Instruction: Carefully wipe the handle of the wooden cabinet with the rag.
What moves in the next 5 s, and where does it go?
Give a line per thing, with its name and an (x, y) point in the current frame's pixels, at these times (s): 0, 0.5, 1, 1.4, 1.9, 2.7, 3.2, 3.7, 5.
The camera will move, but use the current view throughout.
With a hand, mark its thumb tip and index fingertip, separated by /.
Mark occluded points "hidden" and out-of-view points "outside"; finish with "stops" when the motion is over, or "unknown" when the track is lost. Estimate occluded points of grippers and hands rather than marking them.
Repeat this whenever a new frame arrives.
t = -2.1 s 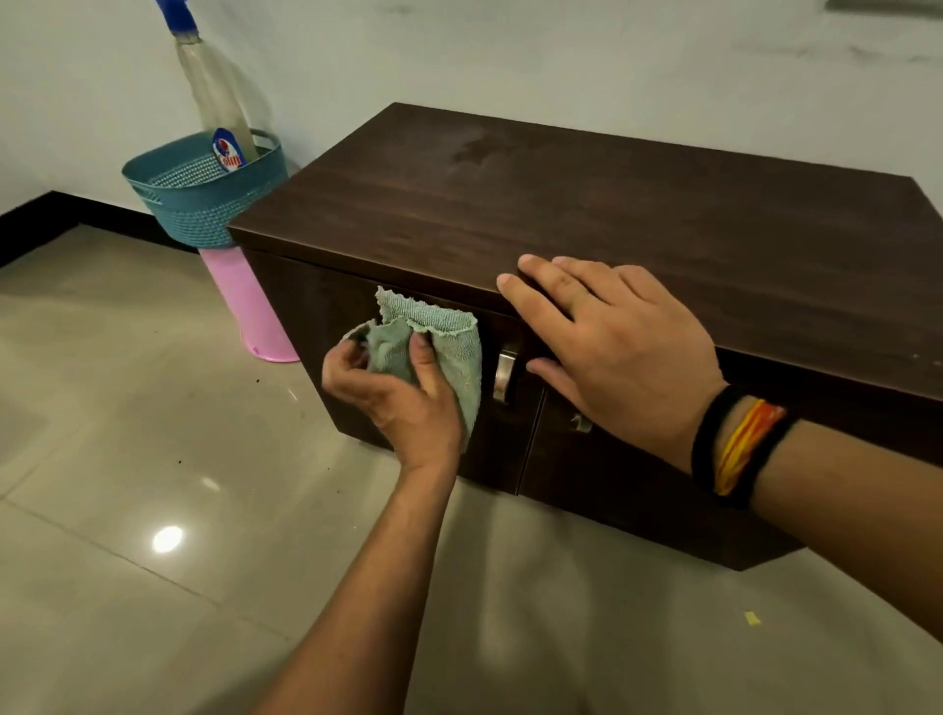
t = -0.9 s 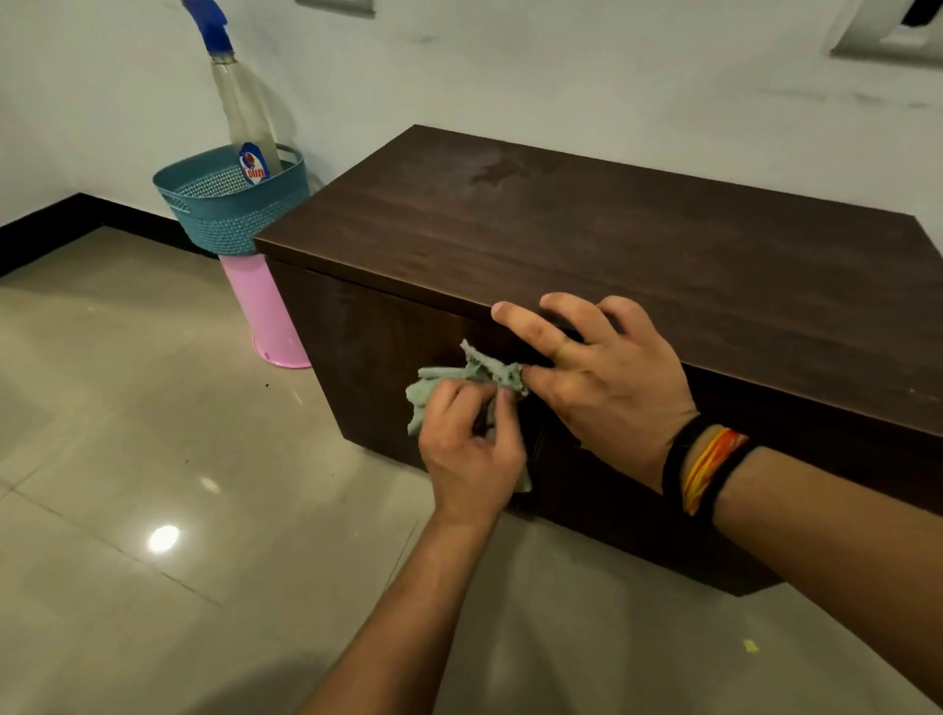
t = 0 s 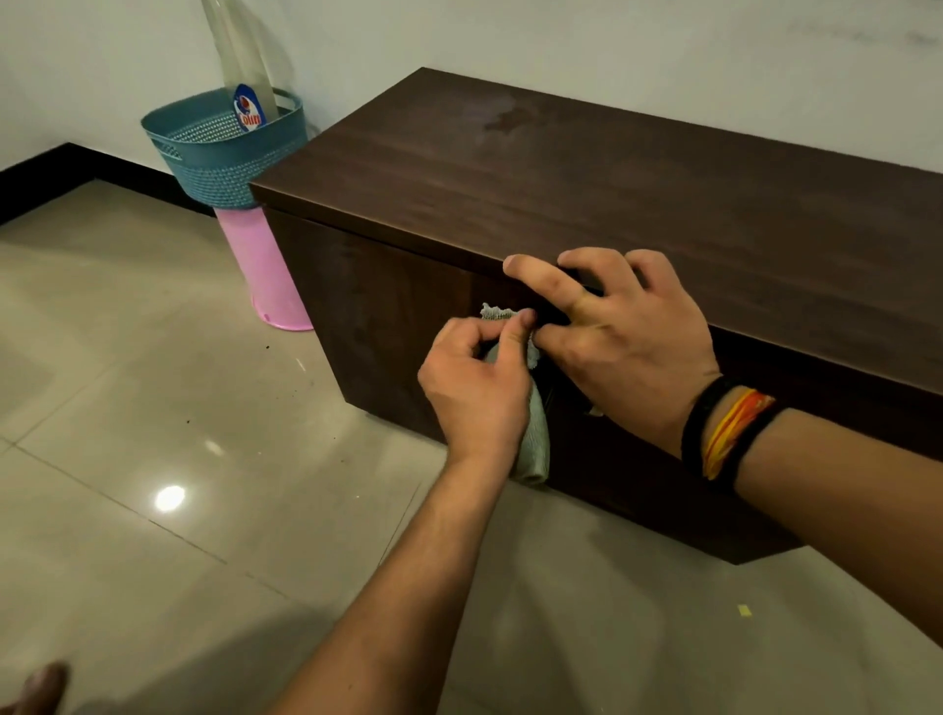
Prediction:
light green cleaning rag: (530, 401) (526, 403) (529, 402) (529, 369) (514, 403) (535, 379) (600, 417) stops
left hand: (519, 314)/(517, 327) (507, 377)/(510, 377) (508, 369)/(511, 368) (510, 335)/(513, 343) (506, 375)/(504, 385) (532, 331)/(527, 336) (589, 374)/(589, 374) (594, 404)/(594, 400) (591, 397)/(593, 404)
right hand: (555, 332)/(551, 336) (554, 342)/(540, 341) (554, 342)/(542, 342) (554, 341)/(546, 341) (560, 353)/(539, 341) (686, 378)/(674, 359) (640, 371)/(644, 360) (650, 365)/(648, 359) (656, 369)/(647, 372)

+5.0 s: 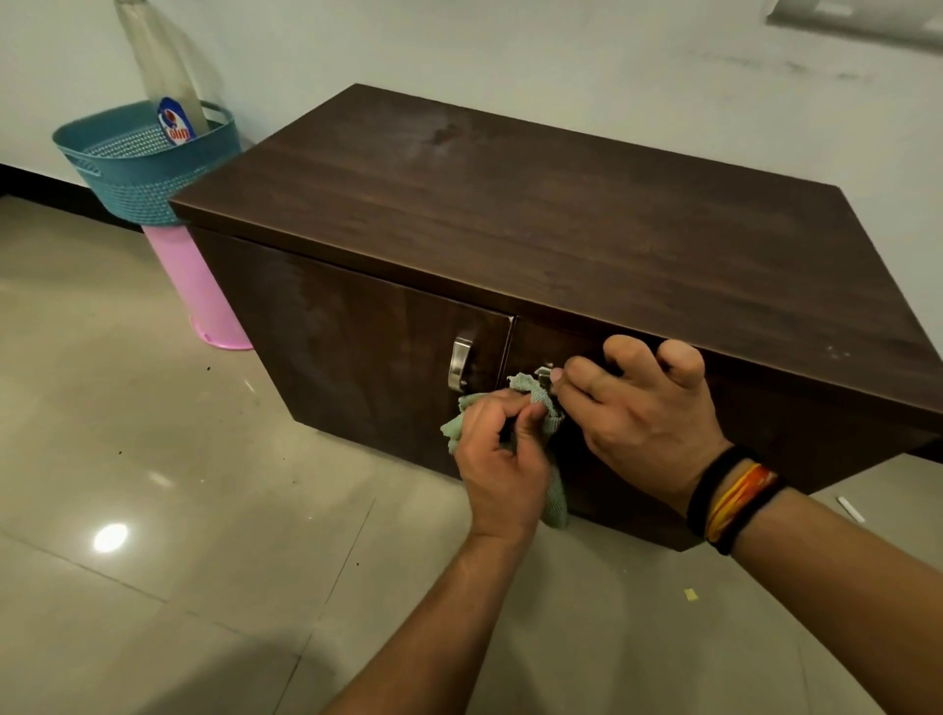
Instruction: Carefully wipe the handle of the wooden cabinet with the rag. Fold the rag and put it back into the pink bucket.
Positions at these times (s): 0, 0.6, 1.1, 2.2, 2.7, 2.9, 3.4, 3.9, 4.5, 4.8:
light green cleaning rag: (541, 419) (544, 422) (544, 423) (520, 448) (530, 358) (589, 263) outside outside outside outside
left hand: (529, 401)/(532, 408) (530, 405)/(533, 412) (528, 395)/(534, 406) (508, 422)/(509, 425) (504, 288)/(534, 311) (603, 61)/(648, 114) (749, 15)/outside unknown
right hand: (585, 371)/(578, 374) (584, 370)/(579, 376) (586, 368)/(580, 375) (585, 370)/(580, 370) (530, 349)/(546, 267) (592, 168)/(603, 144) outside unknown

